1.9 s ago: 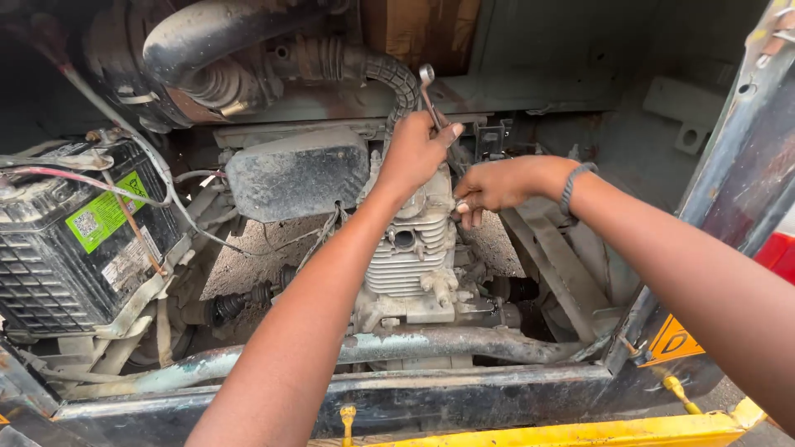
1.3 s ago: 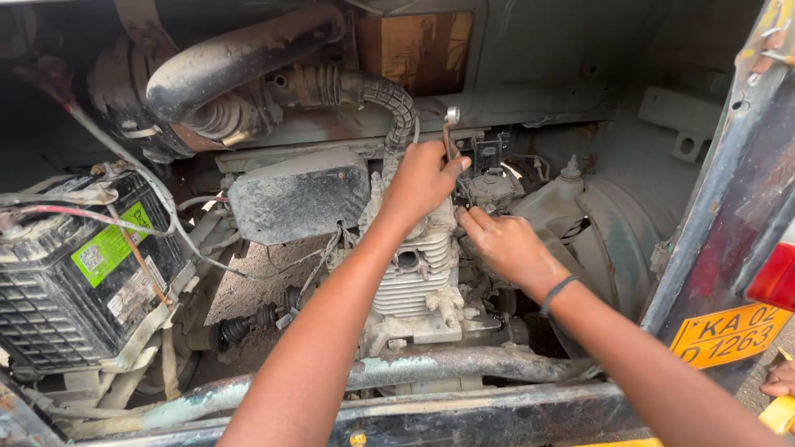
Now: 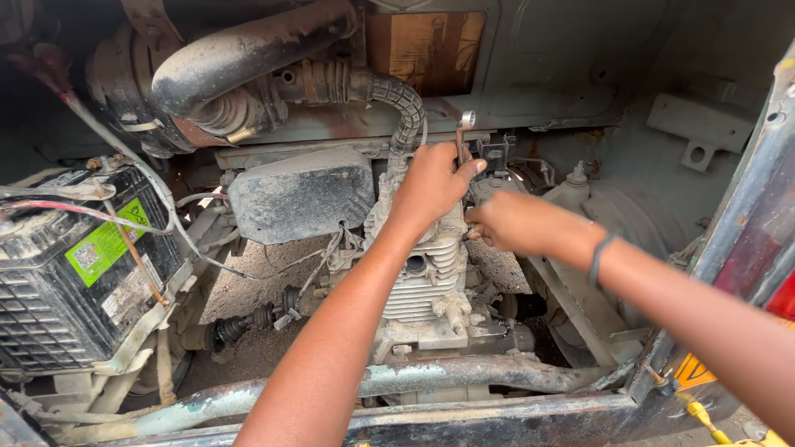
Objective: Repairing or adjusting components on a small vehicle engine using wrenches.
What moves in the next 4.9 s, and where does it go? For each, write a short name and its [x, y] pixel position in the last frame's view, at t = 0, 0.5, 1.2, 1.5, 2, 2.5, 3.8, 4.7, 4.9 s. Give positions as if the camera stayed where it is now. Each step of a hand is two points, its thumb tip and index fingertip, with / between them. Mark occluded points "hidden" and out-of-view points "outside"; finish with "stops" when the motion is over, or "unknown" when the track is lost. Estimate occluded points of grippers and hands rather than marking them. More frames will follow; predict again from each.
right hand: [487, 235]/[485, 231] [475, 233]/[479, 221] [486, 235]/[478, 217] [479, 226]/[491, 232] [481, 235]/[487, 221] [475, 217]/[485, 242] [477, 228]/[476, 227] [477, 206]/[478, 229] [470, 214]/[479, 234]

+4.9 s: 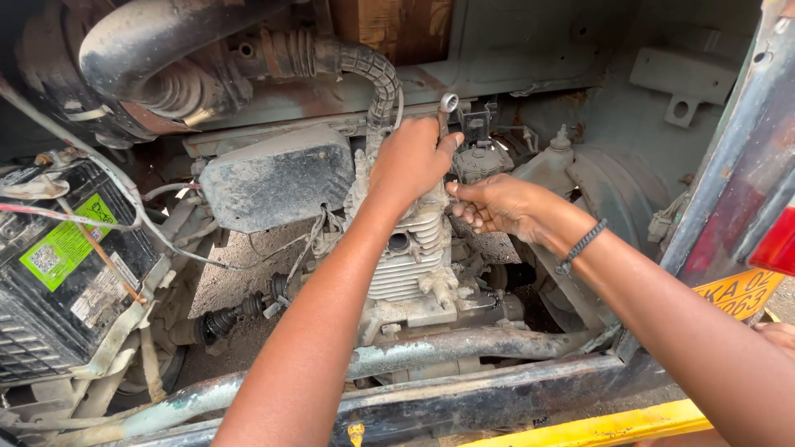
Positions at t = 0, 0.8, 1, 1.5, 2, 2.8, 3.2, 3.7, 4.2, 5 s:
steel ring wrench: [443, 134] [442, 138] [442, 138] [443, 140] [442, 138] [443, 139] [442, 141] [450, 150] outside [669, 371]
left hand: [461, 137]/[436, 155] [457, 138]/[433, 156] [457, 140]/[435, 158] [457, 141]/[434, 159] [458, 140]/[437, 157] [457, 140]/[436, 156] [456, 140]/[437, 158] [465, 146]/[437, 154] outside [698, 354]/[654, 359]
right hand: [449, 189]/[459, 209] [455, 203]/[454, 200] [458, 191]/[452, 186] [458, 189]/[457, 190] [452, 191]/[457, 201] [451, 188]/[453, 208] [460, 202]/[457, 197] [783, 430]/[762, 352] outside [611, 373]/[566, 375]

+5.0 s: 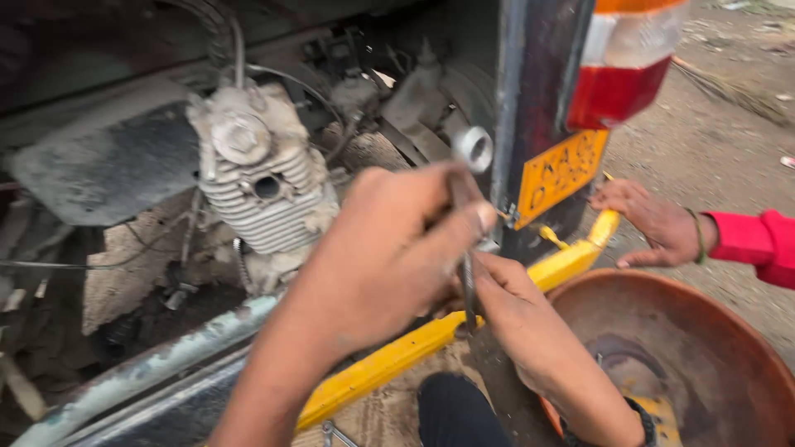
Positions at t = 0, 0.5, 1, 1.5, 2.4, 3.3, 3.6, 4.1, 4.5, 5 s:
steel ring wrench: [466, 230] [302, 22] [289, 14] [291, 33] [281, 41] [302, 104] [311, 130] [310, 97] [250, 34] [256, 43]
long steel bolt: hidden hidden [295, 93] [302, 112] [301, 111] [294, 106] stops
left hand: [476, 206]/[460, 225] [304, 7]/[298, 12] outside outside/[283, 1] outside [330, 39]/[331, 40] [329, 196]/[336, 182] [317, 88]/[311, 95] [276, 13]/[266, 20] [279, 27]/[267, 38]
right hand: [466, 260]/[437, 275] [327, 83]/[311, 81] [295, 94]/[288, 89] [307, 99]/[301, 97] [298, 112]/[297, 98] [299, 120]/[291, 95] [307, 113]/[298, 107] [313, 97]/[302, 117] [290, 108]/[286, 116] [289, 102]/[294, 125]

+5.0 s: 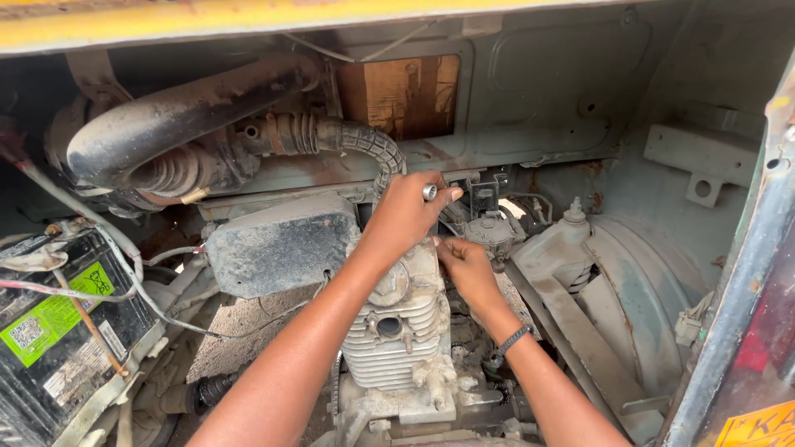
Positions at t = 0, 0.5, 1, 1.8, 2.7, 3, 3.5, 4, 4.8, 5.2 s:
left hand: [460, 189]/[442, 191] [462, 198]/[444, 193] [464, 198]/[445, 193] [454, 187]/[431, 169] [448, 184]/[431, 163] [447, 185]/[431, 164] [444, 187]/[431, 166] [443, 189]/[432, 171] stops
right hand: [438, 238]/[435, 259] [448, 244]/[438, 239] [438, 258]/[433, 249] [441, 249]/[436, 245] [440, 242]/[440, 262] [436, 252]/[434, 242] [437, 242]/[434, 250] [438, 233]/[436, 260] [438, 240]/[438, 258] [447, 233]/[435, 240]

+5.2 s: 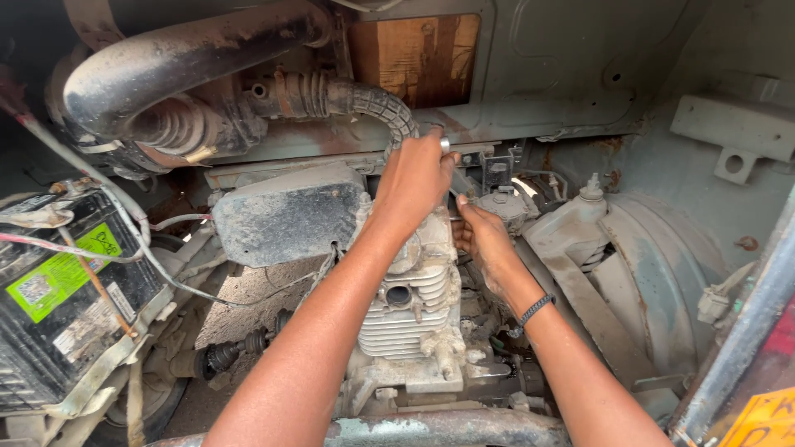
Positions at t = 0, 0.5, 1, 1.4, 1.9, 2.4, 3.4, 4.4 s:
steel ring wrench: [446, 160] [448, 159] [460, 174] [457, 178] [452, 170] [453, 173] [452, 178] [454, 180]
left hand: [456, 155]/[440, 138] [456, 157]/[442, 143] [467, 183]/[452, 176] [467, 191]/[452, 174] [465, 173]/[440, 163] [463, 175]/[441, 160] [461, 184]/[442, 169] [463, 184]/[444, 176]
right hand: [457, 204]/[444, 211] [448, 219]/[445, 217] [448, 208]/[446, 229] [453, 213]/[446, 210] [449, 212]/[443, 225] [444, 218]/[442, 214] [449, 222]/[445, 219] [460, 209]/[447, 215]

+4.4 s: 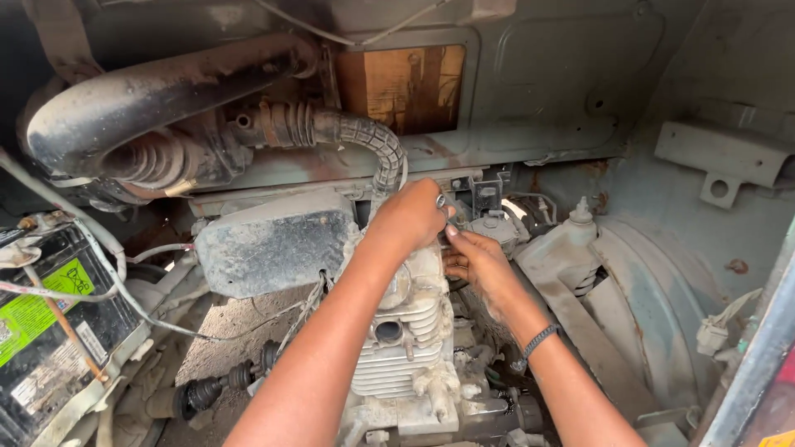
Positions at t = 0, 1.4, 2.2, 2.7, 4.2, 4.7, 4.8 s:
right hand: [448, 238]/[436, 243] [439, 247]/[435, 238] [444, 237]/[436, 245] [440, 254]/[439, 242] [442, 247]/[435, 247] [449, 233]/[447, 260] [445, 236]/[447, 259]

